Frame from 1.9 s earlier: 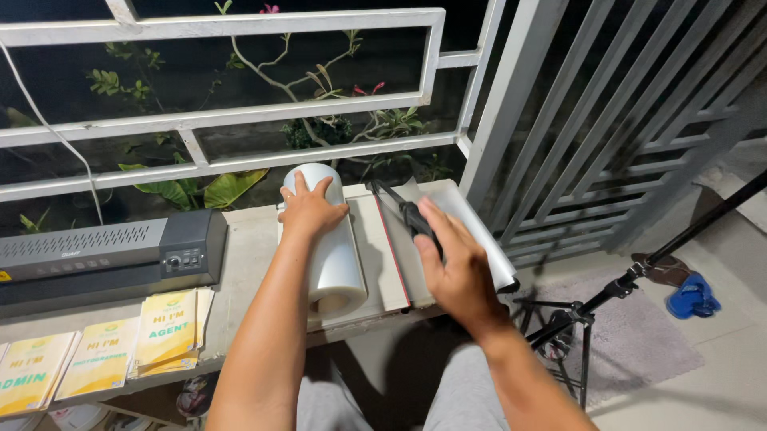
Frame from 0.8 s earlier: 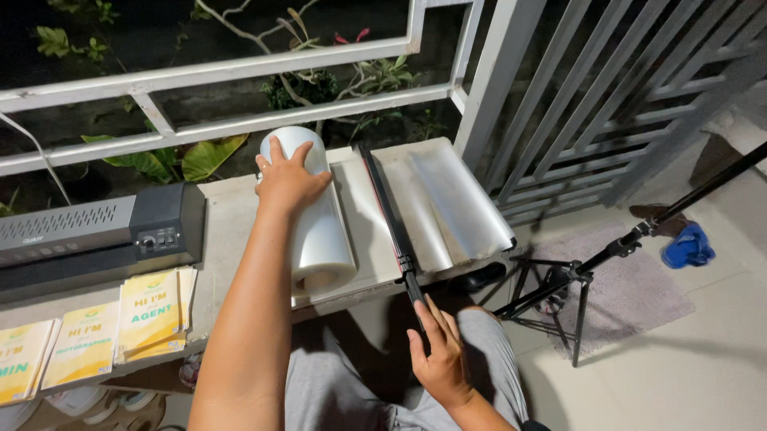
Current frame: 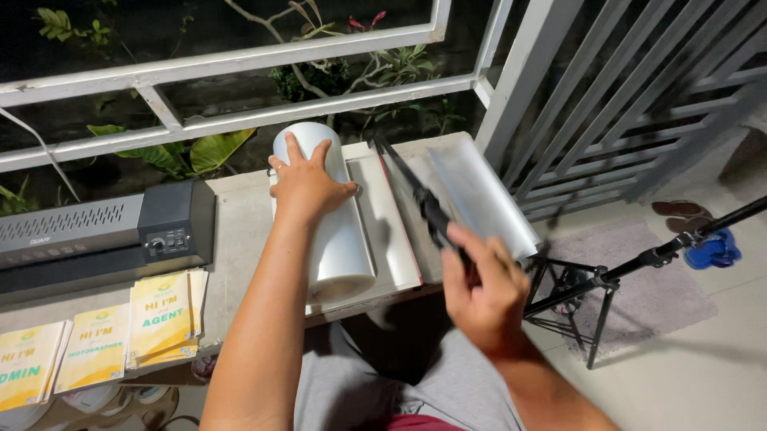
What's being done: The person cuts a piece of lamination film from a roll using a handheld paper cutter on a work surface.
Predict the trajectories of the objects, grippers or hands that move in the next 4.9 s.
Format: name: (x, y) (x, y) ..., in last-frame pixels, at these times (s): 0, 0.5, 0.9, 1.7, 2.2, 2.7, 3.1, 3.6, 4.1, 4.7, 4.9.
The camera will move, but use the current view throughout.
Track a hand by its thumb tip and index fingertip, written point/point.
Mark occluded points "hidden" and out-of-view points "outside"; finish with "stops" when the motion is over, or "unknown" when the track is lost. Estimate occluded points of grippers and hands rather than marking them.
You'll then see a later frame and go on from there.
black paper cutter blade arm: (427, 204) (407, 67) stops
translucent lamination film sheet: (434, 215) (434, 215) (429, 215) (426, 213) (426, 215) (459, 189) (459, 174) (470, 181) (476, 173) (473, 173) (467, 172)
translucent lamination film sheet: (482, 201) (482, 201) (482, 201) (482, 201) (482, 201) (492, 207) (500, 211) (509, 216) (515, 221) (516, 220) (511, 213)
left hand: (357, 185)/(325, 145) (354, 184)/(325, 144) (353, 172)/(317, 143) (351, 180)/(316, 148) (367, 194)/(338, 161) (428, 222)/(426, 199) (445, 202)/(435, 194) (444, 205)/(451, 187) (450, 199)/(461, 181) (448, 193)/(460, 180) (441, 193)/(450, 178)
right hand: (448, 251)/(452, 230) (432, 128)/(463, 51) (456, 240)/(457, 230) (460, 252)/(464, 237) (467, 243)/(466, 237) (510, 228)/(503, 220) (508, 224)/(504, 217) (536, 220)/(534, 212) (539, 226)/(539, 217) (538, 234)/(536, 225) (542, 236)/(538, 230)

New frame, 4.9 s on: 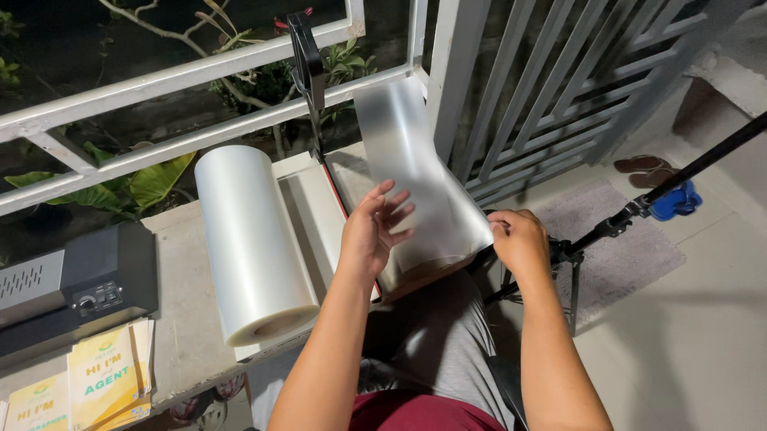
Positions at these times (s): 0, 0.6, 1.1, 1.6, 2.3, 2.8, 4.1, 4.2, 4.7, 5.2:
translucent lamination film sheet: (407, 174) (390, 172) (389, 173) (387, 172) (389, 173) (391, 173) (407, 193) (404, 194) (420, 193) (437, 191)
translucent lamination film sheet: (463, 206) (452, 199) (454, 199) (453, 197) (451, 198) (453, 198) (457, 150) (449, 154) (417, 179) (428, 204)
left hand: (383, 201)/(391, 183) (371, 199)/(375, 181) (369, 200)/(374, 183) (370, 200)/(375, 183) (371, 201)/(376, 184) (373, 200)/(378, 183) (423, 199)/(397, 186) (420, 208)/(393, 189) (400, 207)/(406, 193) (404, 250)/(416, 229)
right hand: (496, 226)/(491, 220) (488, 219)/(490, 220) (497, 210)/(497, 207) (502, 215)/(489, 214) (499, 235)/(489, 224) (496, 225)/(493, 222) (548, 205)/(544, 199) (538, 206)/(536, 198) (484, 245)/(482, 235) (445, 271)/(442, 274)

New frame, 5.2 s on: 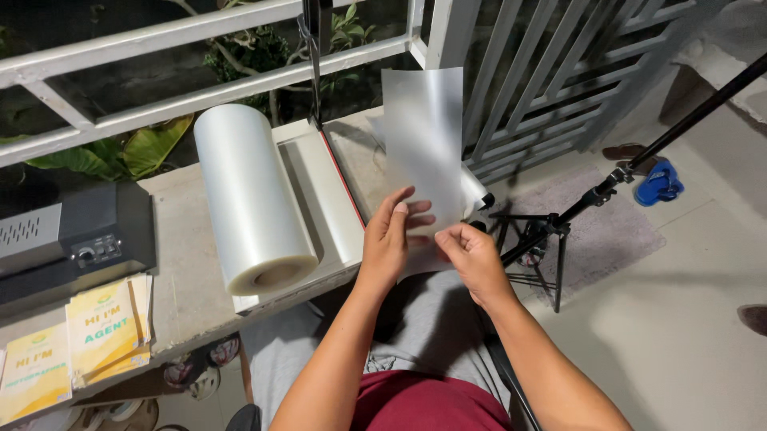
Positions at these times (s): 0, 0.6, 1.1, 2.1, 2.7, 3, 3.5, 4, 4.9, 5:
roll of lamination film: (252, 199) (252, 199) (252, 199) (237, 195) (225, 199) stops
translucent lamination film sheet: (424, 168) (412, 188) (373, 218) (328, 203) stops
left hand: (401, 206)/(413, 188) (387, 229)/(397, 210) (375, 244)/(355, 230) (270, 234)/(241, 199) (232, 244)/(208, 208) stops
right hand: (440, 232)/(437, 236) (445, 293)/(445, 246) (418, 243)/(414, 231) (365, 211)/(362, 197) (359, 209)/(355, 195) (358, 207)/(353, 192) (344, 199)/(346, 177) stops

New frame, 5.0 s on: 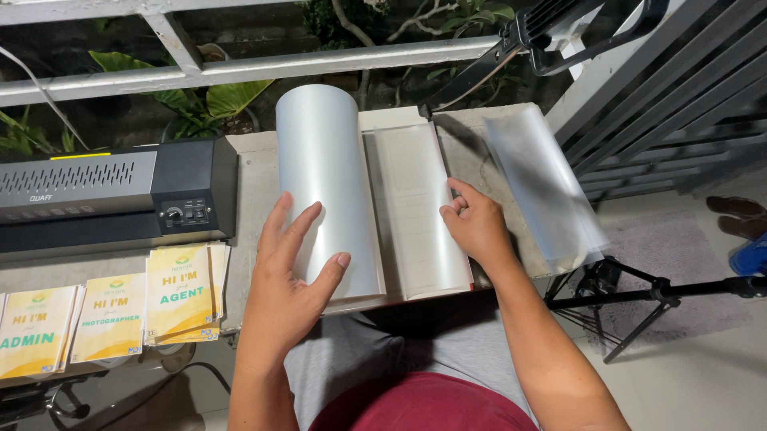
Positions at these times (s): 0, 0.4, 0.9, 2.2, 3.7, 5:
roll of lamination film: (327, 192) (326, 191) (313, 197) (328, 202) (384, 187) (377, 191)
translucent lamination film sheet: (419, 210) (421, 209) (417, 211) (425, 209) (475, 197) (479, 197)
left hand: (341, 259)/(319, 209) (337, 257)/(310, 205) (313, 235)/(254, 192) (337, 212)/(269, 193) (390, 199)/(328, 182) (369, 202)/(323, 186)
right hand: (448, 211)/(448, 185) (447, 210)/(447, 183) (444, 211)/(449, 183) (449, 209)/(453, 180) (501, 198)/(505, 167) (508, 191)/(505, 159)

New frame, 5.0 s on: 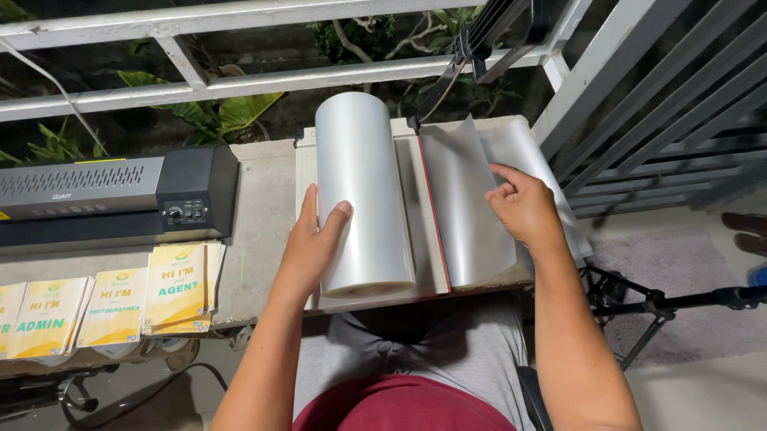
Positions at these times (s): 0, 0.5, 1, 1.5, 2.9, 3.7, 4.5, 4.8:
left hand: (348, 201)/(312, 188) (354, 204)/(310, 195) (356, 205)/(312, 195) (377, 199)/(320, 187) (374, 195)/(321, 186) (359, 199)/(311, 191) (439, 217)/(432, 188) (444, 233)/(441, 187)
right hand: (495, 198)/(493, 168) (496, 198)/(494, 168) (494, 197)/(493, 167) (488, 189)/(484, 159) (494, 207)/(493, 182) stops

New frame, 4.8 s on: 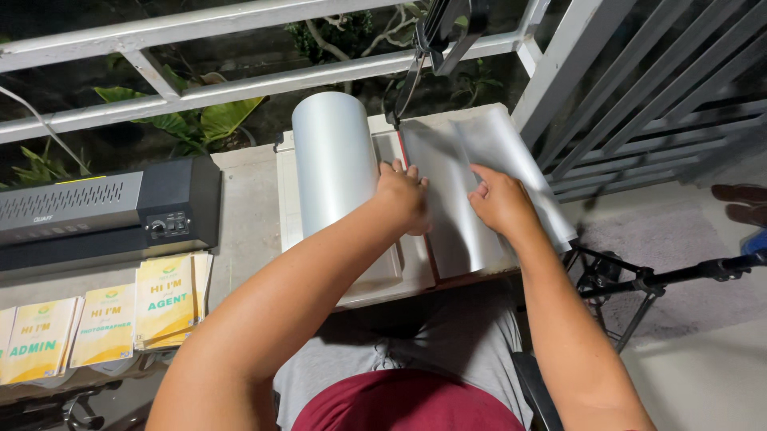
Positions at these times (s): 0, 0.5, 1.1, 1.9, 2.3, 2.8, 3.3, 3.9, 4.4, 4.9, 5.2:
roll of lamination film: (340, 188) (340, 188) (340, 188) (340, 188) (340, 188) (340, 188) (340, 188) (305, 199) (302, 200) (309, 196) (309, 195)
left hand: (431, 228)/(425, 182) (433, 231)/(419, 185) (433, 235)/(416, 188) (432, 234)/(416, 189) (432, 234)/(417, 191) (432, 233)/(417, 189) (432, 228)/(418, 184) (356, 196)/(326, 143) (346, 190)/(317, 139) (326, 252)/(262, 202) (317, 256)/(258, 219)
right hand: (475, 195)/(471, 170) (476, 195)/(474, 168) (473, 194)/(470, 170) (470, 167)/(471, 157) (475, 165)/(473, 148) (475, 166)/(472, 150) (476, 168)/(474, 153) (475, 171)/(471, 153) (474, 160)/(473, 139) (472, 161)/(465, 136) (473, 162)/(465, 135)

